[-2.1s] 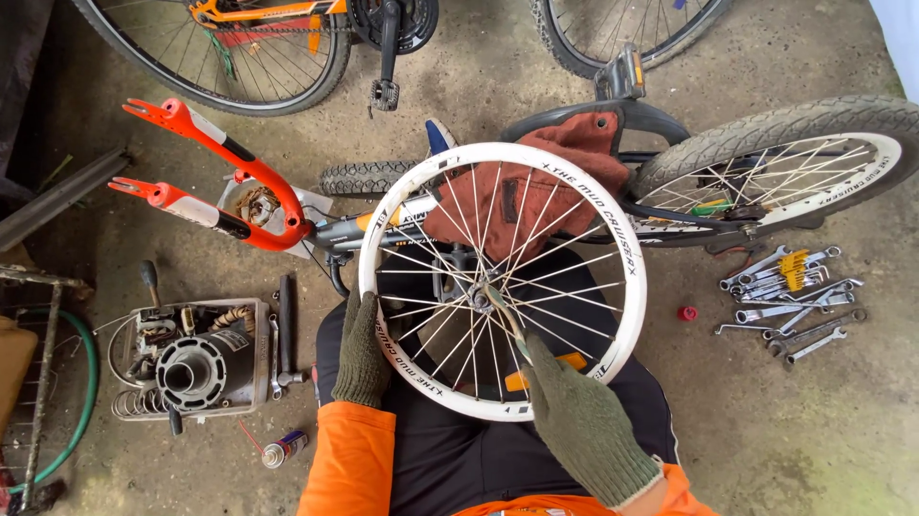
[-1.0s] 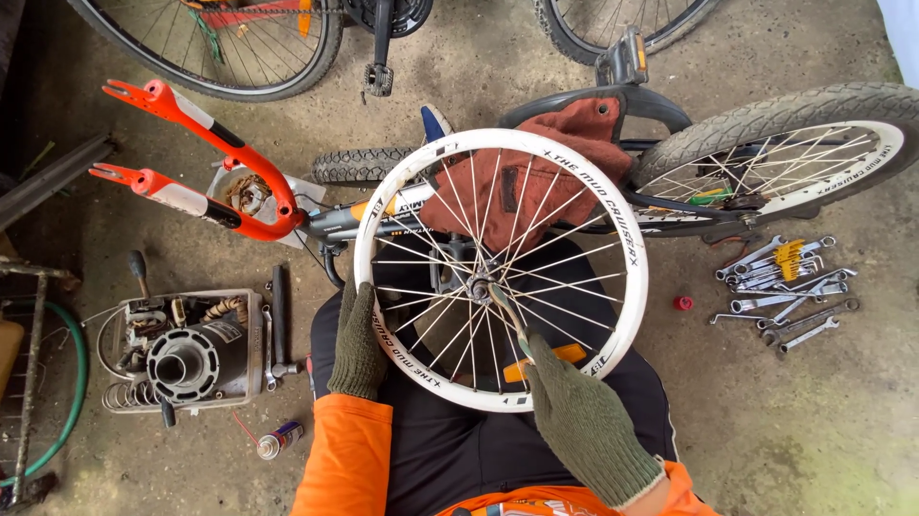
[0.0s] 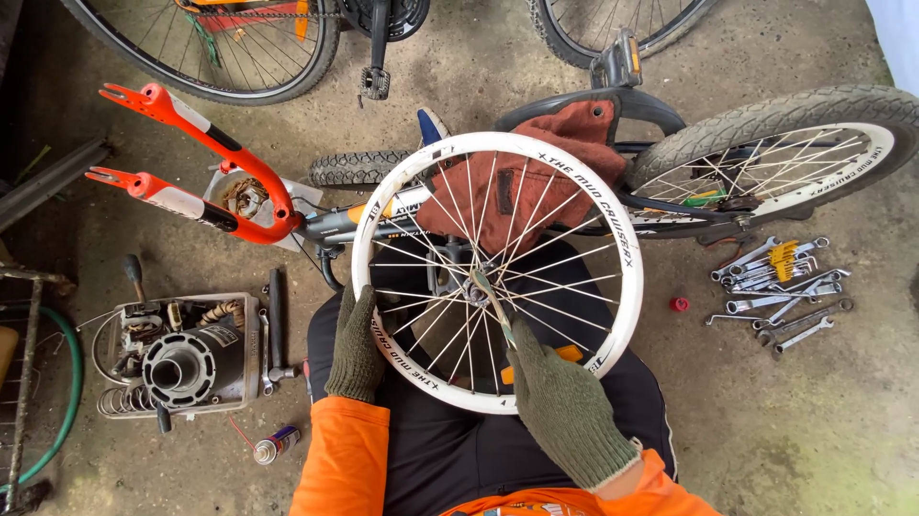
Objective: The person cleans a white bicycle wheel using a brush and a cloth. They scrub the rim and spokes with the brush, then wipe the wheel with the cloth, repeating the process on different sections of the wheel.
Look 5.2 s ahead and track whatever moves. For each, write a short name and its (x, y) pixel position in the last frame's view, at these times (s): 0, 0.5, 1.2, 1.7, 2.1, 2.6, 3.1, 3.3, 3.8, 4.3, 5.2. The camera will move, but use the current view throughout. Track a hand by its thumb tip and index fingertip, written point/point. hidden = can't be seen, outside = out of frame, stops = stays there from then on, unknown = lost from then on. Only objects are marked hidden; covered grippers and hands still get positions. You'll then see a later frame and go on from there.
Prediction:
old toothbrush: (498, 305) (490, 295) (497, 311) (493, 302) (507, 312) (511, 321) (507, 323) (503, 314) (507, 321) (506, 319) (515, 333)
left hand: (368, 294)/(368, 272) (385, 297)/(377, 274) (386, 302)/(375, 277) (390, 299)/(381, 277) (389, 298)/(380, 275) (387, 304)/(375, 274) (383, 306)/(371, 279) (389, 304)/(375, 276) stops
right hand: (516, 373)/(525, 319) (523, 377)/(513, 332) (512, 374)/(522, 325) (508, 371)/(516, 318) (544, 386)/(529, 334) (548, 395)/(529, 352) (544, 396)/(524, 353) (521, 379)/(532, 325) (523, 384)/(531, 336) (533, 394)/(525, 347) (541, 403)/(537, 353)

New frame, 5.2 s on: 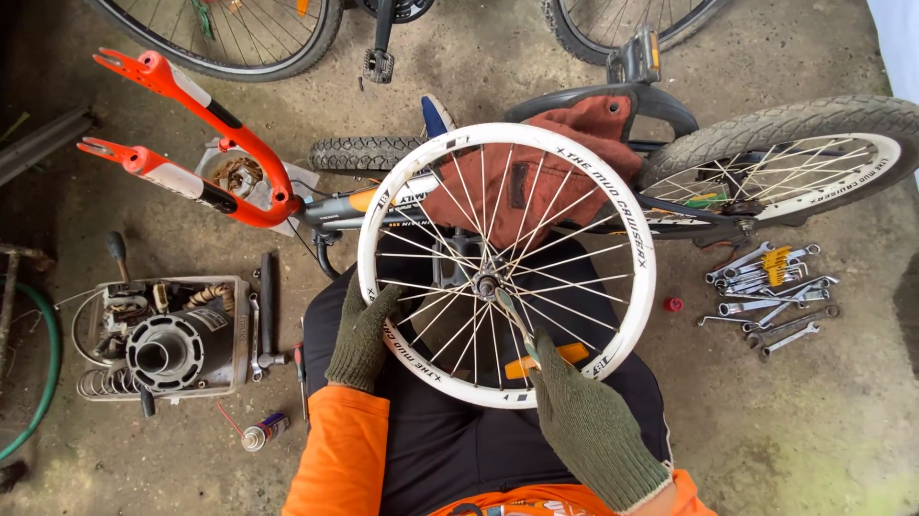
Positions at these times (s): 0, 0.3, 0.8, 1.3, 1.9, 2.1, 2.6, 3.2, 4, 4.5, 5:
old toothbrush: (520, 325) (510, 304) (505, 297) (506, 300) (509, 302) (508, 292) (508, 297) (510, 300) (511, 295) (504, 289) (513, 299)
right hand: (544, 396)/(542, 346) (548, 395)/(537, 346) (522, 366)/(528, 322) (524, 365)/(531, 320) (533, 376)/(531, 332) (536, 377)/(525, 324) (540, 376)/(530, 328) (549, 378)/(527, 320) (539, 377)/(527, 309) (527, 366)/(522, 294) (544, 384)/(528, 315)

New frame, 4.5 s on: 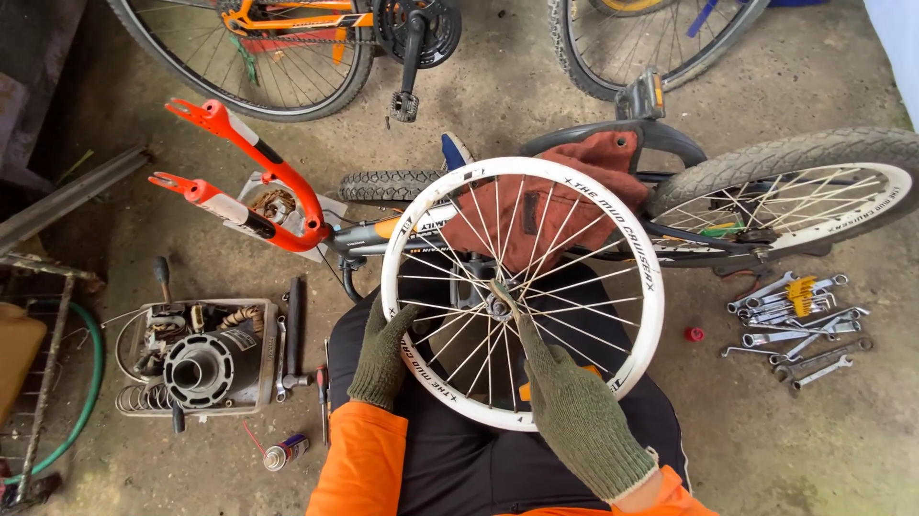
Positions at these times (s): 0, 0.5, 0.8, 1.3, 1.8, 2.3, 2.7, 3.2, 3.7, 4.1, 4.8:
old toothbrush: (515, 314) (524, 323) (523, 325) (518, 321) (516, 319) (514, 315) (525, 337) (530, 333) (528, 337) (519, 327) (520, 330)
left hand: (412, 313)/(404, 288) (408, 315)/(400, 285) (406, 315)/(397, 286) (407, 314)/(399, 286) (407, 314)/(401, 287) (408, 315)/(401, 287) (407, 316)/(398, 289) (394, 303)/(393, 288) (406, 310)/(398, 285) (453, 324)/(417, 283) (498, 316)/(495, 299)
right hand: (539, 390)/(533, 318) (555, 409)/(539, 339) (553, 405)/(538, 341) (550, 404)/(530, 338) (540, 401)/(526, 328) (541, 401)/(529, 346) (551, 421)/(536, 367) (541, 404)/(541, 342) (545, 413)/(538, 355) (559, 407)/(539, 350) (546, 402)/(536, 341)

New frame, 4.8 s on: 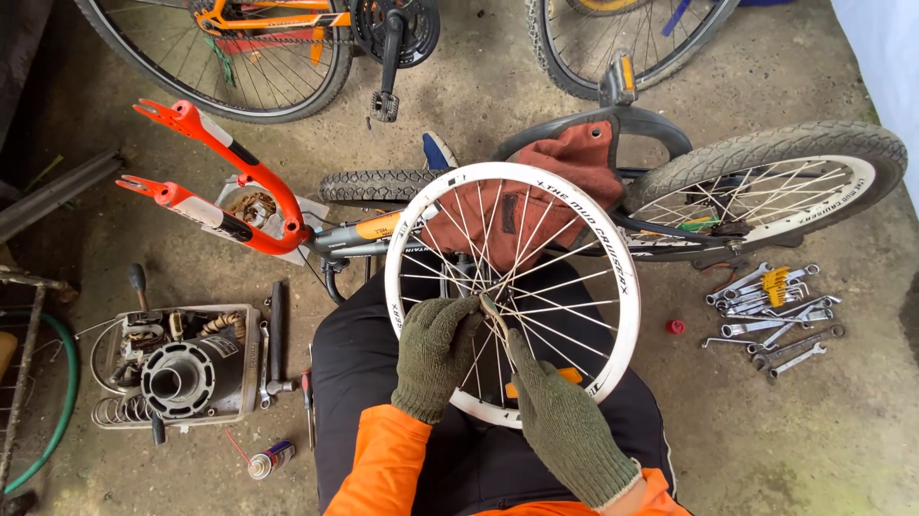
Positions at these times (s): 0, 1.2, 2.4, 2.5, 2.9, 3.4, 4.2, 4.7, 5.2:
white spoked bicycle wheel without tire: (508, 295) (417, 311) (418, 314) (417, 314) (417, 315) (417, 313) (417, 318) stops
old toothbrush: (503, 330) (450, 336) (441, 333) stops
left hand: (478, 316)/(474, 300) (424, 331)/(419, 311) (417, 330)/(415, 309) (419, 333)/(414, 310) (420, 331)/(415, 312) (420, 332)/(413, 311) (415, 337)/(411, 312) (431, 348)/(409, 313) (421, 347)/(406, 315)
right hand: (529, 400)/(518, 340) (469, 391)/(459, 334) (456, 395)/(451, 336) (461, 403)/(453, 341) (474, 397)/(456, 353) (466, 401)/(457, 350) (465, 399)/(452, 356) (464, 406)/(448, 354) (460, 407)/(454, 351)

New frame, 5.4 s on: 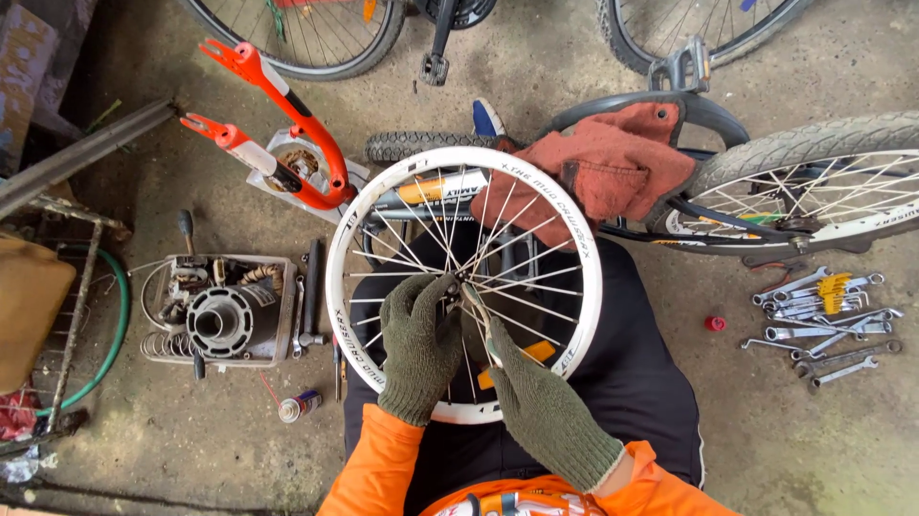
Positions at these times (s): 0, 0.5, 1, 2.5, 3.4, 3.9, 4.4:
old toothbrush: (484, 317) (483, 317) (481, 318) (491, 343) (501, 353) (505, 353) (628, 277)
left hand: (460, 314)/(450, 278) (457, 315)/(448, 276) (454, 315)/(449, 277) (461, 321)/(452, 279) (461, 334)/(454, 283) (352, 310)/(310, 287) (345, 310)/(353, 311)
right hand: (496, 385)/(491, 329) (504, 393)/(492, 354) (493, 392)/(493, 359) (512, 398)/(506, 341) (535, 382)/(526, 348) (536, 378)/(532, 347) (593, 318)/(608, 299)

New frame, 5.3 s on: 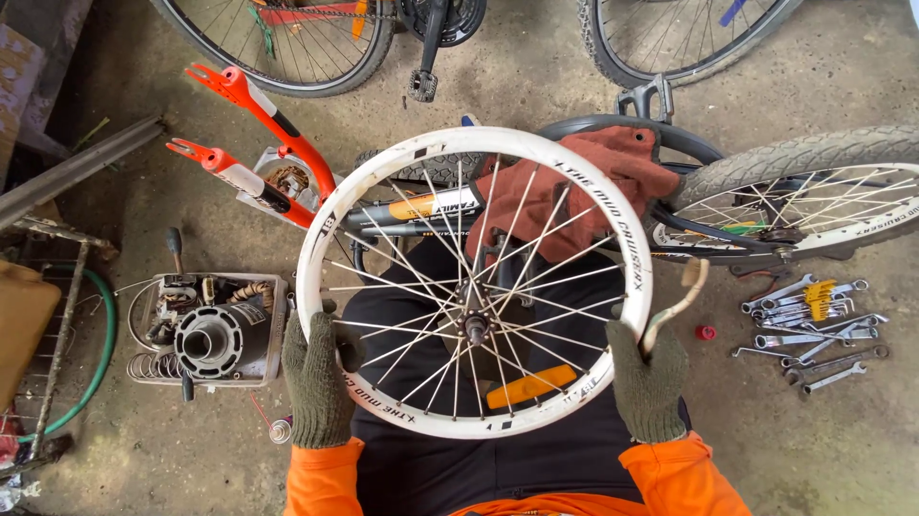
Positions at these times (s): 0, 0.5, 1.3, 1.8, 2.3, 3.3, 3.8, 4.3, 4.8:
white spoked bicycle wheel without tire: (474, 287) (513, 268) stops
old toothbrush: (678, 304) (702, 295) (533, 308) (532, 310) (522, 308) (522, 310) (518, 309) stops
left hand: (321, 317)/(338, 306) (377, 293)/(383, 282) (384, 295)/(382, 286) (381, 291)/(384, 285) stops
right hand: (615, 330)/(618, 323) (637, 315)/(644, 320) (546, 353)/(548, 331) (538, 364)/(551, 326) (531, 360)/(543, 324) (534, 357)/(545, 323) (539, 353)/(546, 317) stops

